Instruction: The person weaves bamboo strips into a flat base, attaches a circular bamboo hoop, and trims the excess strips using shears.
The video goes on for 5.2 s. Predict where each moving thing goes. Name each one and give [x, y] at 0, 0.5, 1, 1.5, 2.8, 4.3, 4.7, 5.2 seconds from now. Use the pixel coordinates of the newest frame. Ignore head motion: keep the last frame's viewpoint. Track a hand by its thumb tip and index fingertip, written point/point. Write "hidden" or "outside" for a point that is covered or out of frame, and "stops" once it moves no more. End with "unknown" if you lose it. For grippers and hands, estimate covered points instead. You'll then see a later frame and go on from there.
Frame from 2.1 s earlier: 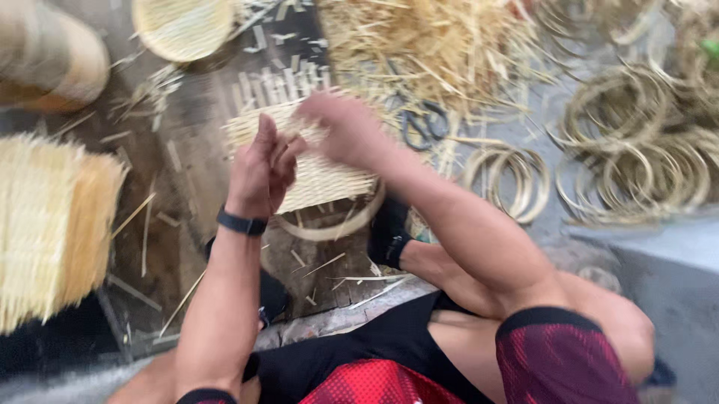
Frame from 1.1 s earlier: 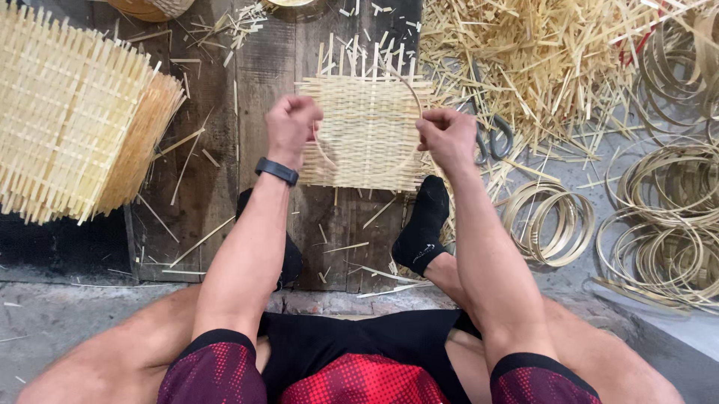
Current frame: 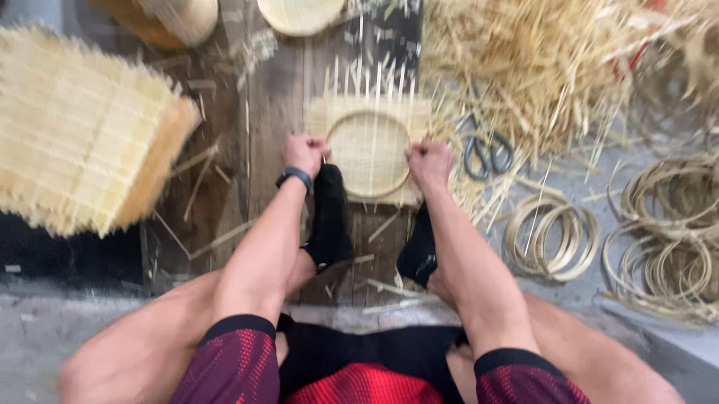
square woven bamboo mat: [370, 144] [370, 144] [378, 137] [373, 140] [364, 153] [361, 188] stops
round wooden mold: hidden hidden hidden hidden hidden [358, 146] [358, 146] [347, 158]
left hand: [327, 146]/[324, 142] [324, 151]/[321, 146] [360, 119]/[362, 111] [369, 111]/[371, 110] [368, 103]/[365, 103] [376, 141]/[371, 117] [369, 113]/[369, 92] [365, 156]/[345, 115]
right hand: [410, 150]/[414, 148] [404, 158]/[410, 154] [346, 204]/[362, 157] [335, 196]/[343, 152] [382, 105]/[382, 107] outside [494, 332]/[490, 309] [502, 234]/[496, 225]

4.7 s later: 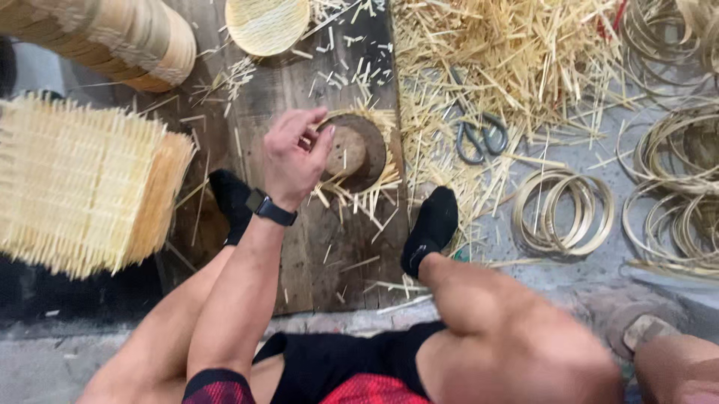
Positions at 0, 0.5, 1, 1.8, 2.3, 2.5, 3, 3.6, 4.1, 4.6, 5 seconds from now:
square woven bamboo mat: [355, 189] [355, 189] [337, 163] [350, 158] [339, 172] [341, 166] [343, 165] [344, 160] [341, 158] [350, 145] [339, 166]
round wooden mold: [349, 151] [341, 168] [334, 167] [350, 171] [343, 174] [347, 170] [350, 167] [354, 165] [348, 165] [386, 185] hidden
left hand: [331, 128]/[326, 109] [350, 166]/[324, 131] [359, 160]/[339, 121] [373, 172]/[334, 141] [326, 193]/[321, 193] [332, 193]/[325, 196] [337, 192]/[322, 198] [304, 191]/[316, 186] [334, 172]/[322, 165] [328, 156]/[328, 147] [332, 214]/[343, 191]
right hand: [456, 318]/[449, 297] [459, 222]/[452, 215] [521, 123]/[512, 126] [445, 164]/[457, 154] [379, 176]/[386, 172] [380, 173]/[383, 171] [376, 175]/[388, 174] [378, 176]/[384, 171] [374, 175]/[377, 167] [402, 155]/[391, 165] [400, 153]/[409, 146]

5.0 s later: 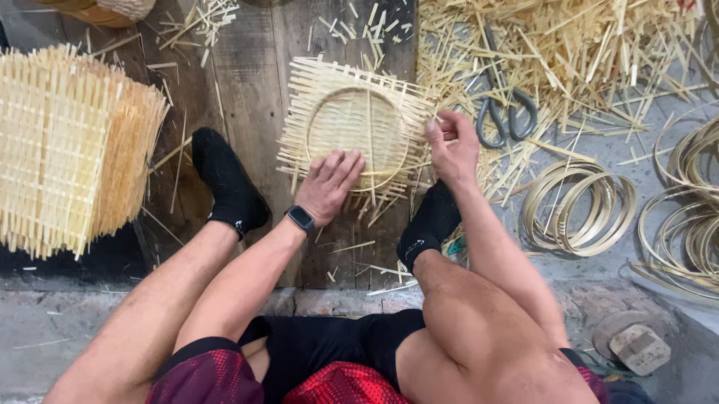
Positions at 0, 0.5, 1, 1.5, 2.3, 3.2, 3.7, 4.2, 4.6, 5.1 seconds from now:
square woven bamboo mat: [357, 132] [356, 127] [356, 127] [356, 127] [356, 127] [298, 67] [357, 119] [353, 122] [380, 133] [378, 150]
bamboo hoop: [357, 138] [364, 168] [401, 167] [411, 130] [502, 111] [495, 104] stops
left hand: [345, 182]/[360, 160] [354, 130]/[348, 112] [383, 173]/[386, 156] [332, 110]/[348, 97] [292, 110]/[261, 93] [420, 111]/[433, 88] [305, 139]/[295, 127] [305, 131]/[294, 119] [344, 145]/[310, 101] [348, 144]/[328, 90]
right hand: [433, 120]/[446, 110] [411, 134]/[413, 131] [423, 173]/[429, 155] [496, 116]/[490, 118] [493, 107]/[495, 101] [444, 106]/[459, 99] [410, 140]/[414, 128] [396, 135]/[402, 126] [421, 166]/[449, 172] [372, 139]/[355, 84]

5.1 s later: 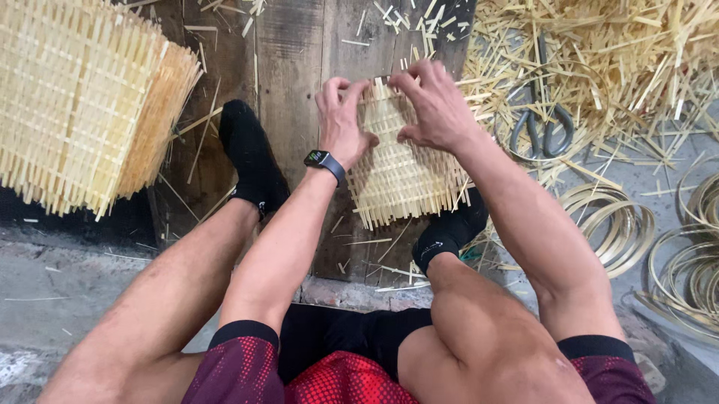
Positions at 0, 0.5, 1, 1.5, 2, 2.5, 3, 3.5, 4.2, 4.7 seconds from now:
square woven bamboo mat: [407, 151] [403, 154] [395, 122] [389, 124] [391, 126] [390, 122] [392, 124] [392, 121] [387, 122] [385, 124]
left hand: [374, 140]/[364, 82] [375, 138]/[367, 87] [364, 145]/[319, 100] [337, 128]/[326, 114] [339, 133]/[330, 117] [372, 177]/[396, 137] [368, 177]/[393, 151] [372, 167]/[392, 150] [376, 176]/[390, 151] [377, 171]/[392, 149]
right hand: [401, 140]/[395, 80] [398, 141]/[396, 87] [456, 131]/[508, 105] [440, 140]/[446, 132] [439, 143]/[448, 132] [436, 140]/[447, 137] [439, 140]/[450, 137] [438, 140]/[456, 133] [401, 108]/[391, 64] [400, 118]/[391, 55]

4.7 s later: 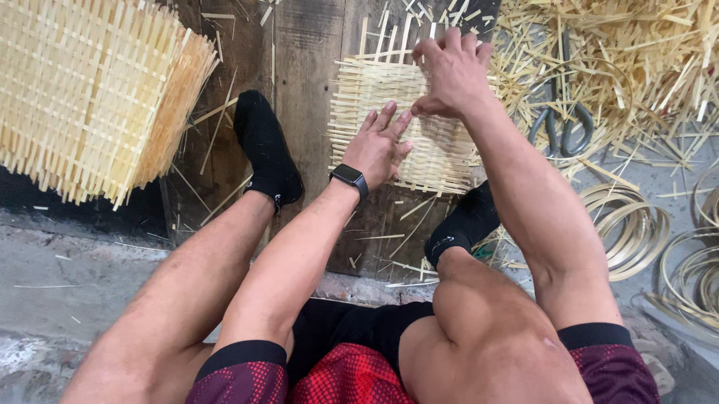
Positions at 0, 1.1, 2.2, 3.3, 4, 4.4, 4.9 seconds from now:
square woven bamboo mat: [407, 121] [406, 123] [409, 121] [418, 114] [424, 105] [412, 114] [412, 114]
bamboo hoop: hidden hidden hidden hidden hidden [627, 226] [673, 213]
left hand: [397, 169]/[412, 147] [394, 175]/[409, 149] [393, 175]/[411, 147] [414, 115]/[432, 51] [416, 105]/[437, 57] [408, 103]/[428, 53] [486, 170]/[492, 140]
right hand: [422, 116]/[416, 52] [415, 116]/[415, 40] [409, 91]/[395, 61] [588, 223]/[591, 220] [600, 227]/[626, 233] [585, 247]/[596, 246] [641, 238]/[650, 241]

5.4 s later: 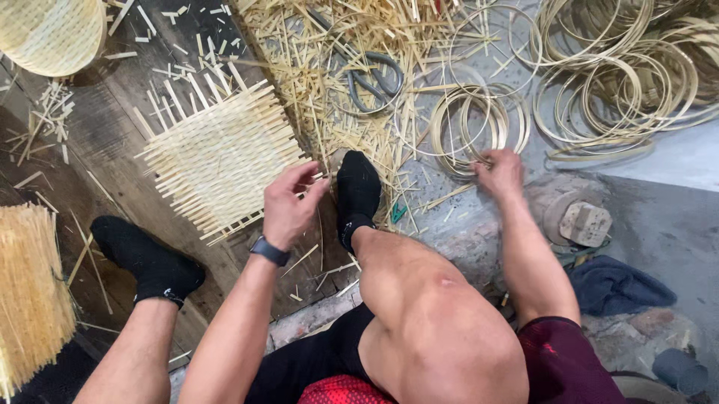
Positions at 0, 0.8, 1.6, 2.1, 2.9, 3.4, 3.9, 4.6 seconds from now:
bamboo hoop: [477, 121] [354, 107] [302, 238] [196, 176] [190, 159] [252, 166] [253, 158] [261, 161]
left hand: [327, 183]/[319, 165] [266, 127]/[293, 115] [218, 138]/[265, 194] [90, 191]/[138, 184] [96, 176]/[133, 178] [214, 185]/[206, 182] [216, 177]/[208, 173] [227, 180]/[218, 178]
right hand: [473, 166]/[487, 156] [417, 133]/[409, 134] [270, 191]/[266, 189] [261, 273]/[253, 254] [240, 115]/[240, 118] [286, 140]/[288, 130] [286, 134]/[290, 128] [292, 137]/[294, 129]

